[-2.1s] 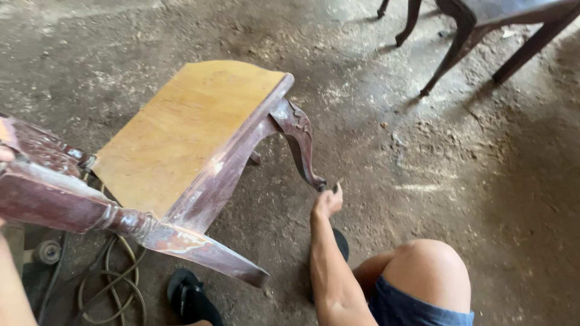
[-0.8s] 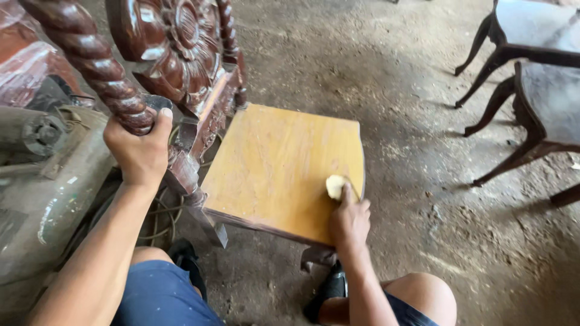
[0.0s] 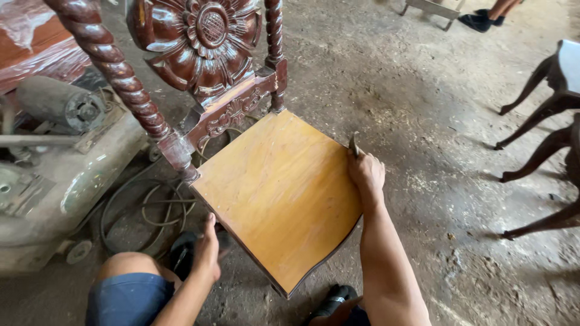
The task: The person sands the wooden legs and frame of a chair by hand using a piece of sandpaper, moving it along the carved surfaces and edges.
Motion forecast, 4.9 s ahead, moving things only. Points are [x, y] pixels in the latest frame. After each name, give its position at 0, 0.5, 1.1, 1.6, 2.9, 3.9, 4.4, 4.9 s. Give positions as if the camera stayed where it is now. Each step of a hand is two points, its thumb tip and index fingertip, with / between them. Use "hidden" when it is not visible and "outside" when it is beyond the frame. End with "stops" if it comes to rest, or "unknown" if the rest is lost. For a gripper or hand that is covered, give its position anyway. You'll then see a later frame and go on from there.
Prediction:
carved wooden chair with yellow seat: [274, 186] [285, 194] [289, 193] [270, 172] stops
folded yellow-backed sandpaper: [353, 147] [374, 186] [387, 232] [336, 203] [270, 215] [263, 212] [258, 218] [256, 210]
worn gray sandpaper piece: hidden hidden [223, 180] [227, 192] [258, 208] [253, 209] [249, 213] hidden
left hand: [210, 211]/[211, 212] [232, 197]/[237, 201] [240, 179]/[236, 184] [219, 195]/[214, 172] [249, 207]/[257, 209] [236, 198]/[242, 210] [253, 210]/[254, 207] [246, 203]/[250, 192]
right hand: [350, 149]/[354, 153] [368, 186]/[372, 191] [375, 231]/[384, 238] [334, 208]/[338, 204] [270, 216]/[284, 231] [261, 224]/[269, 234] [255, 218]/[273, 210] [283, 212]/[270, 211]

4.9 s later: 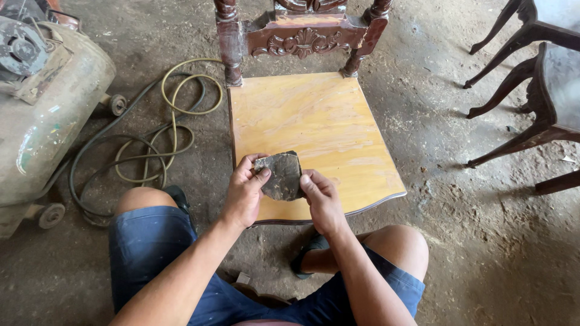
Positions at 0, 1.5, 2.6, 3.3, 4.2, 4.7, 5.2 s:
carved wooden chair with yellow seat: [306, 132] [306, 132] [305, 138] [305, 113] [316, 106] stops
folded yellow-backed sandpaper: [281, 177] [292, 189] [400, 174] [289, 196] [259, 210] [251, 191] [251, 192]
left hand: [270, 171]/[271, 159] [282, 181]/[286, 178] [264, 208]/[285, 182] [281, 137]/[264, 114] [279, 113]/[255, 93] [279, 109]/[253, 89] [278, 108]/[253, 87]
right hand: [310, 176]/[295, 176] [293, 189]/[295, 168] [420, 171]/[411, 167] [290, 195]/[292, 193] [256, 205]/[256, 192] [252, 195]/[252, 180] [252, 198]/[251, 183]

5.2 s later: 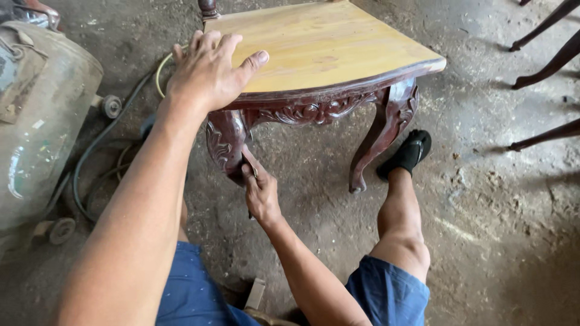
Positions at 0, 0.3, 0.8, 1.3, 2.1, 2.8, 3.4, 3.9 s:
carved wooden chair with yellow seat: [313, 50] [304, 45] [294, 42] [301, 41] [301, 38] [298, 37] [297, 43] [302, 43]
folded yellow-backed sandpaper: [248, 167] [278, 197] [250, 192] [251, 197] [270, 155] [243, 140] [245, 146] [239, 141]
left hand: [261, 53]/[233, 33] [260, 50]/[227, 26] [261, 48]/[228, 27] [261, 45]/[226, 21] [264, 45]/[230, 21] [266, 49]/[231, 24] [264, 51]/[230, 28] [262, 52]/[231, 32]
right hand: [249, 174]/[248, 157] [271, 196]/[268, 188] [257, 206]/[236, 195] [256, 211]/[237, 200] [269, 155]/[273, 145] [241, 149]/[237, 114] [249, 155]/[241, 127] [238, 151]/[237, 125]

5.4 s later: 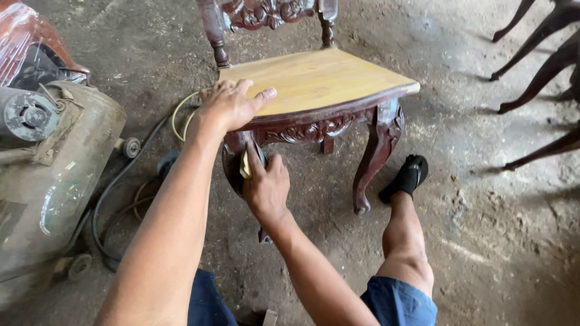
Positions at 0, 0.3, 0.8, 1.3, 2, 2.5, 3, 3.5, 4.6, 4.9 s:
carved wooden chair with yellow seat: [304, 83] [305, 80] [304, 77] [305, 74] [304, 82] [309, 83] [311, 97] [318, 94] [292, 98] [295, 98]
folded yellow-backed sandpaper: [248, 164] [261, 182] [245, 152] [241, 156] [230, 157] [313, 134] [336, 134] [341, 132] [307, 86] [308, 86]
left hand: [271, 90]/[247, 80] [272, 88]/[246, 77] [272, 90]/[247, 79] [269, 87]/[246, 77] [270, 90]/[245, 80] [270, 90]/[248, 82] [269, 101]/[248, 91] [269, 101]/[247, 90] [218, 166]/[218, 162] [244, 177]/[242, 173]
right hand: [253, 171]/[249, 141] [265, 185]/[258, 157] [248, 166]/[242, 138] [245, 168]/[238, 140] [239, 160]/[232, 148] [323, 135]/[321, 113] [338, 140]/[344, 119] [336, 140]/[341, 118] [306, 93]/[307, 90] [307, 92]/[306, 89]

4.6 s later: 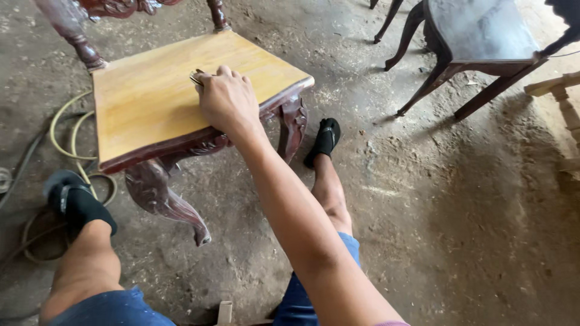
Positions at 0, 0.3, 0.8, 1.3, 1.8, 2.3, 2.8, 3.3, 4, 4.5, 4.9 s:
carved wooden chair with yellow seat: [186, 95] [189, 94] [182, 94] [184, 87] [187, 86] [193, 85] [192, 84] [191, 77] [195, 79] [196, 77] [190, 76]
folded yellow-backed sandpaper: [198, 79] [200, 80] [195, 82] [198, 86] [289, 135] [242, 149] [234, 151] [251, 132] [175, 149] [165, 154] [258, 152]
left hand: [101, 192]/[100, 188] [139, 196]/[134, 192] [144, 204]/[136, 201] [159, 115]/[137, 111] [154, 101]/[133, 94] [162, 99]/[137, 95] [161, 97]/[136, 96] [162, 97]/[135, 95] [162, 95]/[136, 94] [155, 82]/[138, 93] [154, 86]/[130, 91]
right hand: [200, 87]/[200, 83] [200, 86]/[199, 83] [195, 90]/[196, 87] [194, 91]/[198, 83] [285, 129]/[285, 124] [250, 152]/[248, 132] [228, 164]/[223, 149] [242, 142]/[244, 127] [179, 161]/[178, 137] [171, 179]/[165, 151] [257, 164]/[255, 150]

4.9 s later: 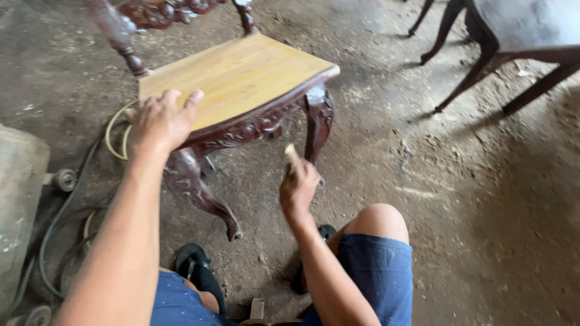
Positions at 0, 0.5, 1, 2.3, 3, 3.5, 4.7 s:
carved wooden chair with yellow seat: [228, 81] [236, 88] [233, 93] [235, 91] [236, 88] [236, 95] [234, 91]
folded yellow-backed sandpaper: [291, 153] [320, 122] [329, 121] [318, 183] [320, 171] [324, 217] [326, 99]
left hand: [197, 92]/[176, 98] [199, 101]/[178, 102] stops
right hand: [290, 165]/[288, 151] [322, 134]/[320, 111] [320, 131]/[329, 117] [317, 192]/[321, 174] [326, 174]/[325, 165] [327, 206]/[325, 206] [318, 114]/[320, 94]

